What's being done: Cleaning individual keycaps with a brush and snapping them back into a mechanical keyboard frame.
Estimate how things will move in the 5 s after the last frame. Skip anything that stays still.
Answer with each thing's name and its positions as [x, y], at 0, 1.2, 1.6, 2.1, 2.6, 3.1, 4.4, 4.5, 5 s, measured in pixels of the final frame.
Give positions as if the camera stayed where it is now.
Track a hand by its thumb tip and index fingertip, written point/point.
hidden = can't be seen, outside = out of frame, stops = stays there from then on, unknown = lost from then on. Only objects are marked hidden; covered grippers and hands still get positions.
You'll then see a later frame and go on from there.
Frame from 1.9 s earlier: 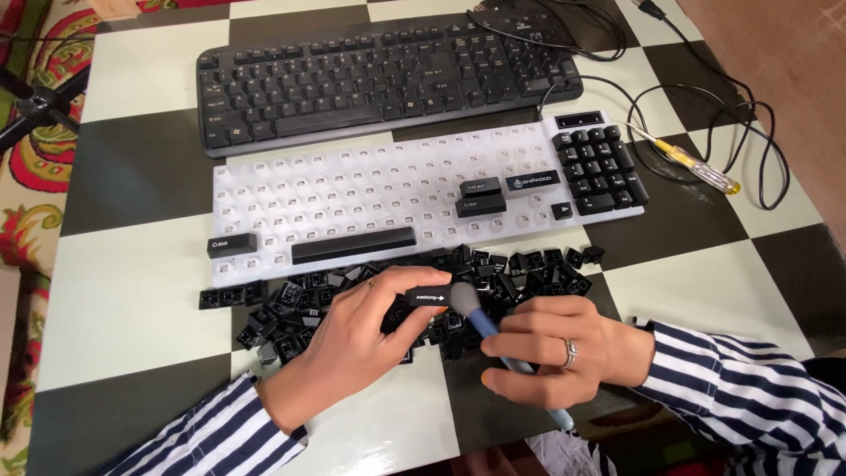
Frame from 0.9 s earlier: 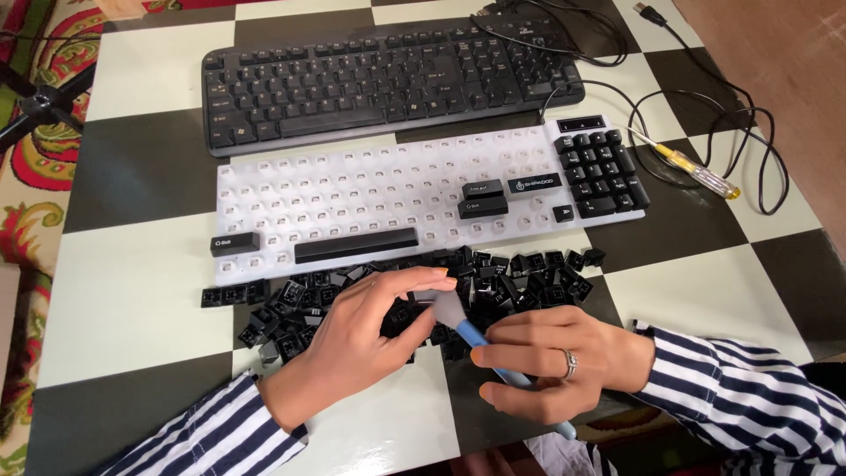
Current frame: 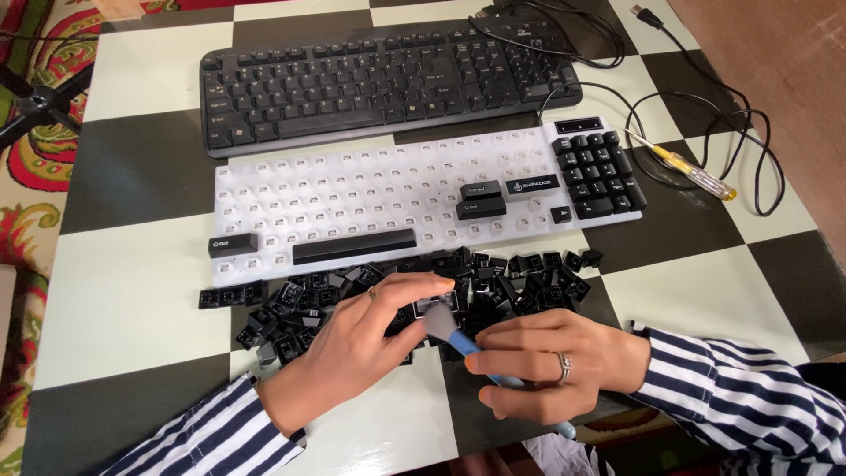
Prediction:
blue-handled brush: [498, 372] [492, 374] [490, 376] [492, 380] [499, 357] [506, 355] [508, 354] [509, 357] [513, 349]
black Backspace keycap: [434, 303] [413, 316] [411, 318] [410, 318] [432, 310] [431, 304] [439, 297] stops
left hand: [432, 324]/[435, 283] [425, 323]/[430, 277] [427, 322]/[430, 275] [428, 320]/[425, 275] [444, 326]/[436, 287] [441, 319]/[435, 283] [433, 312]/[422, 270] stops
right hand: [487, 389]/[491, 386] [483, 385]/[479, 390] [483, 387]/[483, 396] [487, 391]/[485, 398] [478, 383]/[478, 366] [488, 374]/[488, 368] [482, 378]/[487, 367] [484, 382]/[490, 369] [485, 367]/[486, 350]

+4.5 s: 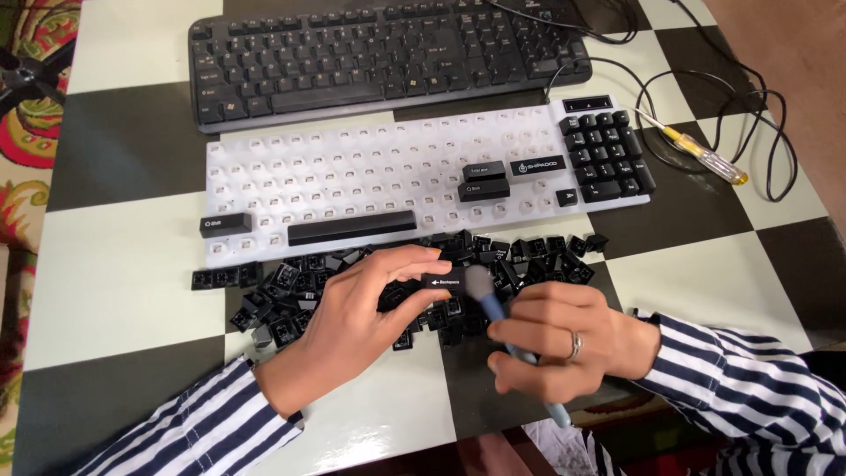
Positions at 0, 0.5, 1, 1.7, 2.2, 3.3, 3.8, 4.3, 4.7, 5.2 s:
blue-handled brush: [516, 345] [519, 337] [551, 255] [540, 118] [538, 125] [545, 253] [543, 247] [530, 304] [532, 294] [521, 300]
black Backspace keycap: [444, 280] [448, 285] [462, 250] [477, 117] [478, 127] [483, 136] stops
pile of loose black keycaps: [412, 287] [412, 287] [412, 287] [412, 287] [412, 287] [412, 287] [430, 288] [432, 285] [435, 279] [435, 273]
left hand: [438, 299]/[426, 254] [441, 299]/[428, 258] [458, 266]/[440, 219] [472, 127]/[475, 92] [475, 131]/[476, 98] [459, 353]/[446, 280] [456, 348]/[440, 270] [452, 360]/[435, 275] [440, 324]/[431, 300] [431, 301]/[418, 288]
right hand: [488, 370]/[496, 358] [489, 355]/[492, 337] [490, 262]/[482, 230] [498, 127]/[497, 112] [498, 134]/[497, 119] [512, 282]/[468, 224] [512, 272]/[484, 225] [479, 351]/[457, 297] [476, 318]/[469, 287] [466, 323]/[461, 293]

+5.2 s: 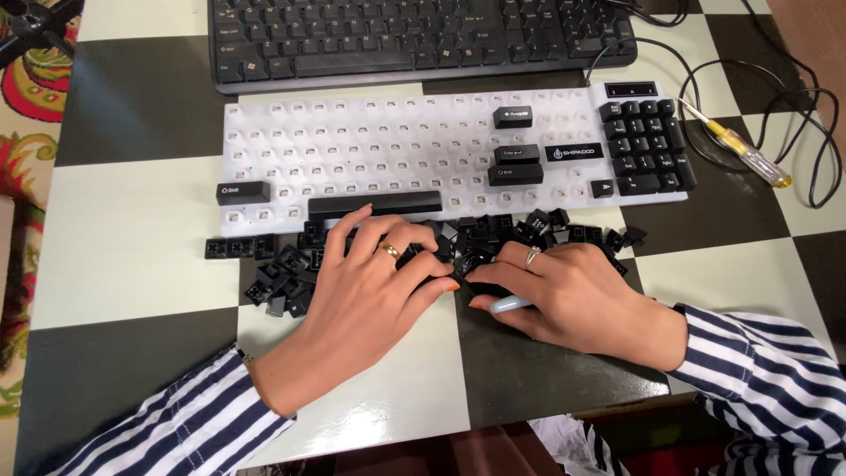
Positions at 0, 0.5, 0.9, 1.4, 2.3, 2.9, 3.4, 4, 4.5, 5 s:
blue-handled brush: [542, 294] [554, 285] [479, 274] [508, 269] [545, 245] [551, 253] [540, 261] stops
small black Home keycap: hidden hidden hidden hidden [398, 236] [418, 254] [418, 260] [426, 270] [415, 267] [417, 267]
pile of loose black keycaps: [452, 258] [439, 260] [415, 276] [433, 276] [458, 261] stops
left hand: [448, 287]/[434, 272] [433, 302]/[402, 235] [417, 349]/[382, 231] [448, 312]/[422, 245] [395, 221]/[404, 204] [430, 278]/[415, 235] [431, 283]/[421, 243] [435, 285]/[425, 255] [431, 280]/[426, 252] [434, 287]/[425, 253]
right hand: [482, 312]/[480, 281] [482, 299]/[475, 253] [424, 332]/[401, 227] [467, 309]/[443, 239] [483, 244]/[465, 203] [478, 279]/[464, 239] [473, 279]/[466, 246] [475, 280]/[465, 241] [482, 283]/[457, 245] [474, 283]/[453, 243]

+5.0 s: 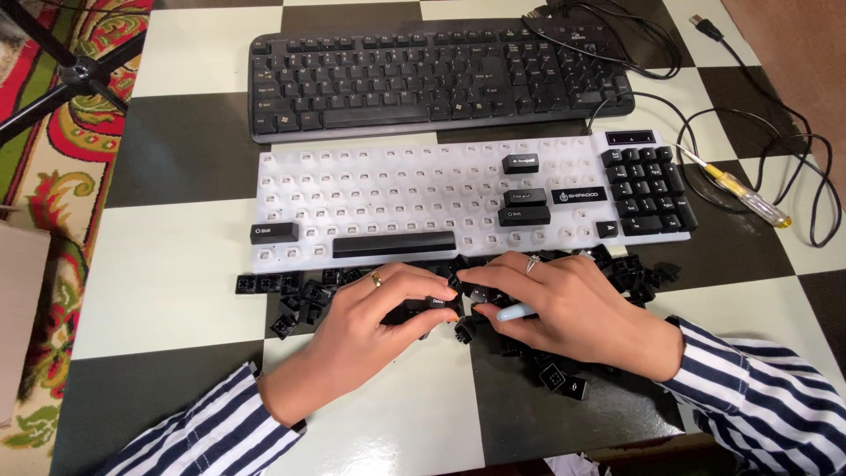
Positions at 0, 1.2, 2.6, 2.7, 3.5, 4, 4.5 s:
blue-handled brush: [547, 303] [542, 310] [513, 364] [502, 367] [536, 351] [506, 376] [602, 331]
small black Home keycap: [435, 303] [436, 305] [441, 303] [444, 298] [444, 311] [445, 326] [470, 302]
left hand: [451, 322]/[442, 290] [448, 320]/[443, 291] [440, 320]/[431, 276] [438, 310]/[434, 273] [450, 333]/[437, 279] [456, 334]/[456, 294] [477, 316]/[471, 277]
right hand: [487, 318]/[467, 281] [484, 325]/[470, 302] [485, 424]/[507, 371] [481, 420]/[501, 369] [509, 410]/[524, 355] [492, 437]/[511, 379] [545, 384]/[558, 333]

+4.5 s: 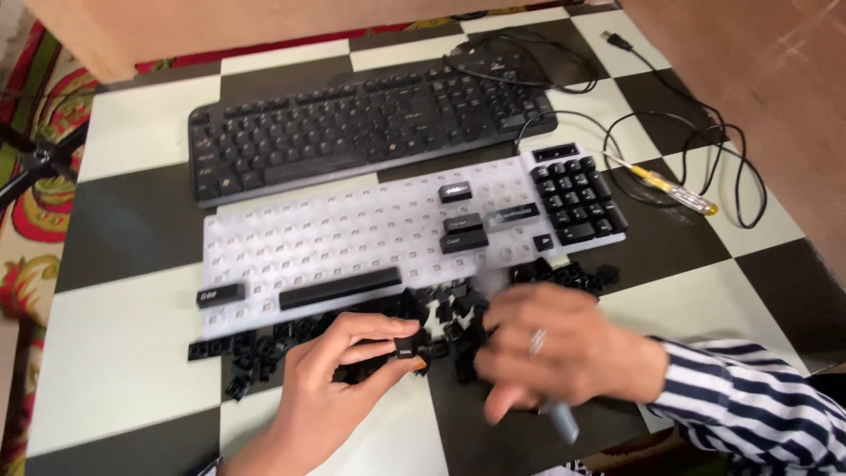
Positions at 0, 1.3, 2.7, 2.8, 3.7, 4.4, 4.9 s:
blue-handled brush: [529, 357] [564, 166] [503, 304] [504, 303] [509, 301] [496, 338] [504, 323]
small black Home keycap: [406, 348] [517, 173] [480, 206] stops
pile of loose black keycaps: [430, 324] [430, 324] [430, 324] [430, 324] [430, 324] [455, 318] [459, 325]
left hand: [415, 360]/[403, 323] [514, 183]/[517, 158] [302, 429]/[256, 303] [303, 430]/[256, 307] [338, 420]/[303, 350] [391, 367]/[386, 311] [385, 340]/[380, 307]
right hand: [484, 420]/[489, 366] [520, 181]/[522, 174] [464, 320]/[408, 280] [468, 313]/[412, 272] [458, 314]/[430, 290] [445, 387]/[420, 354] [443, 349]/[432, 324]

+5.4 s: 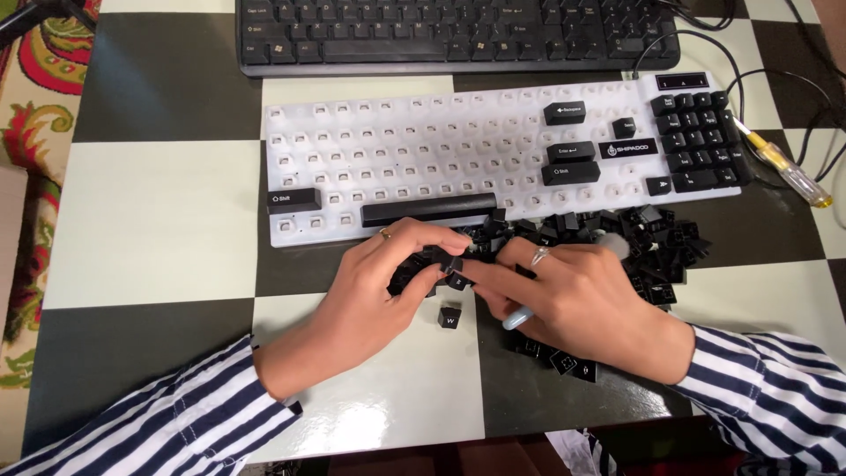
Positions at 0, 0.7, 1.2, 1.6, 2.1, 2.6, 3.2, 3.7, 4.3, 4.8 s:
blue-handled brush: [564, 283] [590, 282] [586, 348] [513, 343] [574, 320] [580, 320] [535, 239] [542, 286] [563, 336] [538, 371]
small black keycap: [452, 264] [481, 276] [456, 260] [456, 267] [459, 267] [459, 262] [459, 285] [489, 295] [478, 293] [474, 291]
left hand: [444, 270]/[457, 242] [475, 305]/[471, 258] [461, 287]/[457, 250] [456, 293]/[454, 270] [454, 284]/[454, 252] [458, 276]/[458, 247] [445, 254]/[450, 243] [489, 324]/[502, 271] [469, 309]/[471, 276] [463, 306]/[475, 274]
right hand: [499, 308]/[470, 266] [492, 296]/[506, 270] [535, 417]/[508, 357] [485, 411]/[507, 346] [528, 374]/[557, 316] [536, 361]/[565, 316] [496, 266]/[487, 228] [494, 299]/[508, 271] [524, 427]/[520, 352] [508, 436]/[508, 367]

